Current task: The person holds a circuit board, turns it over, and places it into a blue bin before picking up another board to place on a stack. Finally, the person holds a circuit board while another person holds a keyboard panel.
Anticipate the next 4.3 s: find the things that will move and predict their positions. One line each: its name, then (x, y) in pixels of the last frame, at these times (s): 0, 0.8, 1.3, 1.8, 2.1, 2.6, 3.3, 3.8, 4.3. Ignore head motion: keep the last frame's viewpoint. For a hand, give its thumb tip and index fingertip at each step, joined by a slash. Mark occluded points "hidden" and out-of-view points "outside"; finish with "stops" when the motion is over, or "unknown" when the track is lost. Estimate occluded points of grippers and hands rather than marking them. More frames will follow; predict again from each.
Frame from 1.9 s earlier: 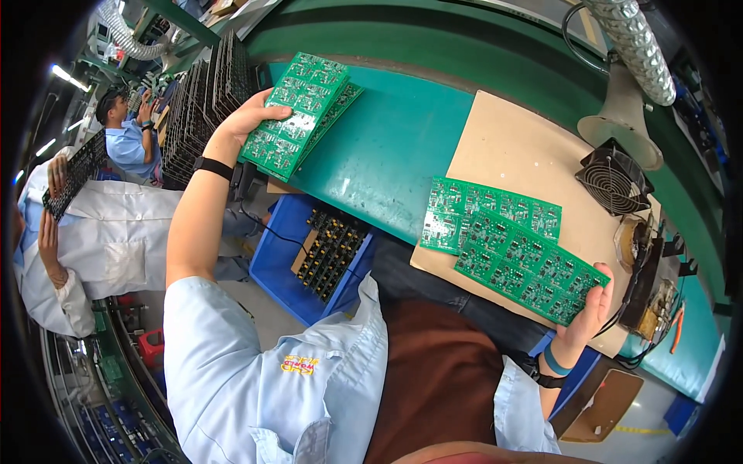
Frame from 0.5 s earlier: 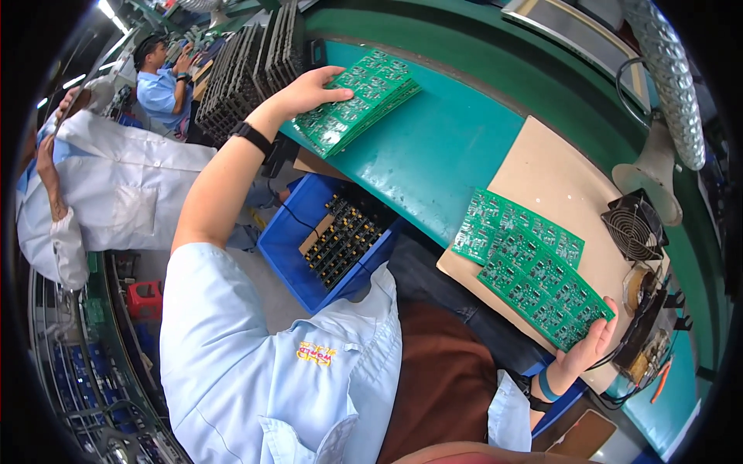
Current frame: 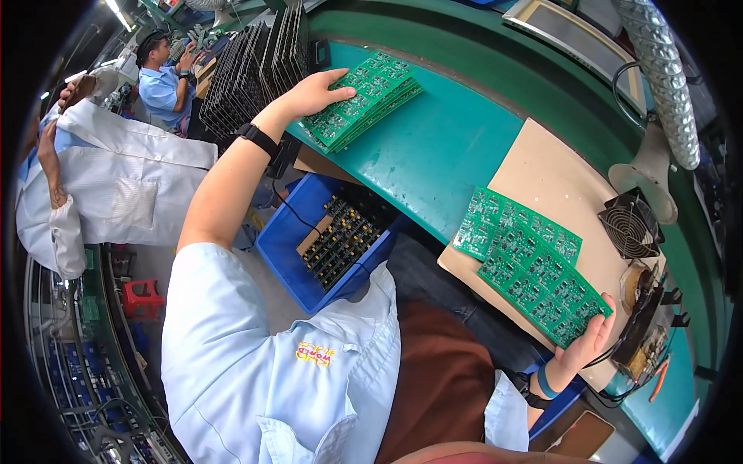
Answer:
green circuit board panel: (542, 284) (534, 292) (528, 302) (527, 306) (527, 306) (527, 305) (528, 301) (530, 299) (534, 298)
black keyboard circuit board: (288, 46) (302, 47) stops
left hand: (352, 91)/(348, 72) (297, 68)/(294, 48) (285, 63)/(286, 47) (279, 60)/(279, 49) stops
right hand: (603, 316)/(605, 294) (597, 325)/(598, 305) (596, 335)/(595, 313) (597, 339)/(597, 320) (596, 341)/(597, 319) (598, 337)/(597, 320) (597, 332)/(596, 316) stops

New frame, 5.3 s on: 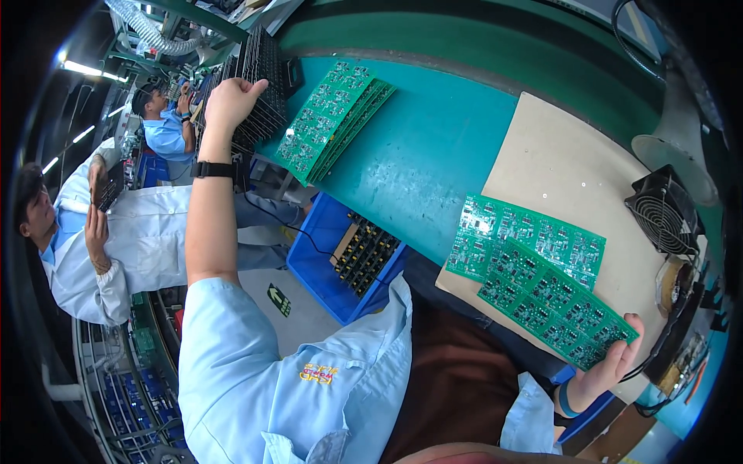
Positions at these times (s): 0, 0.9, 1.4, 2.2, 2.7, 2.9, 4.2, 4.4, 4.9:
black keyboard circuit board: (266, 77) (264, 72) (252, 52) (417, 78) (454, 181) (452, 193) (482, 204) (496, 168) (476, 197)
left hand: (263, 85)/(246, 93) (249, 73)/(239, 76) (214, 94)/(222, 95) (239, 188)/(232, 174) (262, 215)/(252, 193) (267, 221)/(254, 195) (253, 203)/(260, 196) (265, 205)/(263, 195) (271, 225)/(266, 215)

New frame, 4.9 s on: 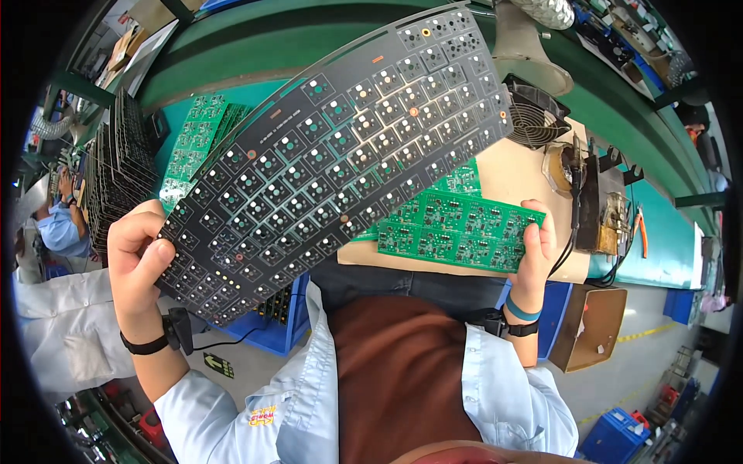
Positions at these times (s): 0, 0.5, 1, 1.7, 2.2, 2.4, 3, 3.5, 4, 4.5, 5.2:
black keyboard circuit board: (337, 160) (351, 168) (355, 165) (346, 156) (341, 145) (340, 147) (343, 151) (300, 111) (188, 51) (142, 114) (131, 131)
left hand: (170, 246)/(165, 245) (170, 248)/(171, 249) (173, 243)/(174, 244) (177, 232)/(181, 236) (178, 220)/(181, 227) (179, 221)/(181, 227) (188, 216)/(188, 222) (180, 167)/(203, 173) (145, 78)/(149, 82) (124, 125)/(120, 130) (122, 139)/(115, 144)

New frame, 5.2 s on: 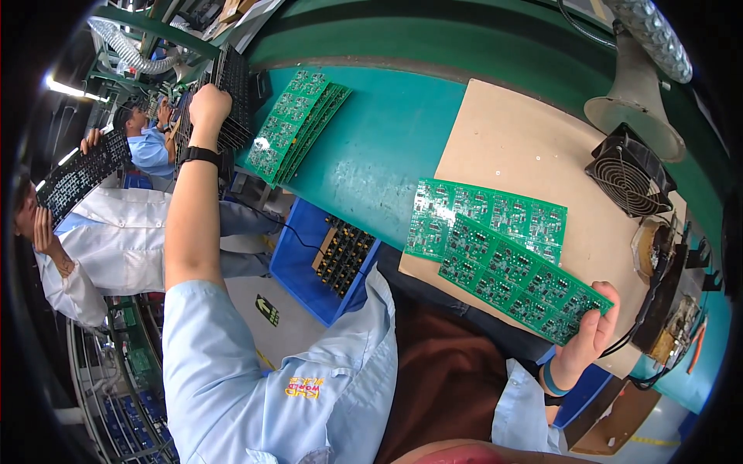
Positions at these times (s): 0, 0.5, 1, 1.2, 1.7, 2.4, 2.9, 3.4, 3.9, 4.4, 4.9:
green circuit board panel: (522, 280) (523, 277) (521, 278) (522, 277) (523, 276) (523, 275) (539, 276) (561, 290) (531, 252) stops
green circuit board panel: (486, 217) (486, 217) (486, 217) (486, 217) (486, 217) (486, 217) (486, 217) (480, 223) (450, 220) (439, 214) (436, 229)
left hand: (221, 93)/(214, 96) (226, 90)/(219, 94) (232, 91)/(227, 89) (237, 92)/(232, 88) (232, 89)/(228, 87) (234, 97)/(223, 85) (396, 217)/(397, 175) (433, 215)/(420, 154) (424, 205)/(426, 168) (424, 202)/(432, 175) (422, 197)/(429, 172)
right hand: (596, 317)/(598, 286) (597, 314)/(598, 283) (595, 313)/(598, 284) (596, 313)/(599, 284) (596, 311)/(598, 282) (595, 310)/(597, 279) (616, 308)/(618, 280) (627, 346)/(631, 312) (617, 288)/(612, 260) (611, 284)/(611, 256) (614, 280)/(612, 251)

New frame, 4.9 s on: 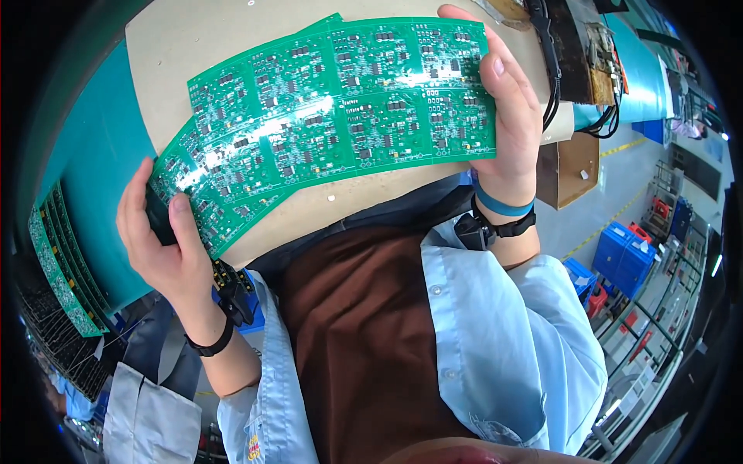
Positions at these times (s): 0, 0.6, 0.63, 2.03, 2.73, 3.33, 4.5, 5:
green circuit board panel: (340, 102) (355, 99) (351, 99) (326, 105) (349, 51) (350, 59) (354, 78) (352, 76)
green circuit board panel: (218, 197) (207, 202) (208, 203) (204, 194) (237, 128) (235, 134) (244, 161) (241, 163)
left hand: (171, 192)/(149, 163) (170, 194)/(148, 166) (169, 195)/(147, 167) (174, 202)/(150, 174) (192, 183)/(157, 166) (188, 181)/(146, 156) (184, 201)/(149, 177) (176, 200)/(142, 176)
right hand: (495, 46)/(454, 15) (507, 60)/(460, 4) (497, 54)/(453, 9) (506, 52)/(456, 13) (484, 33)/outside (495, 46)/(451, 8) (507, 50)/(458, 15) (510, 43)/(460, 12)

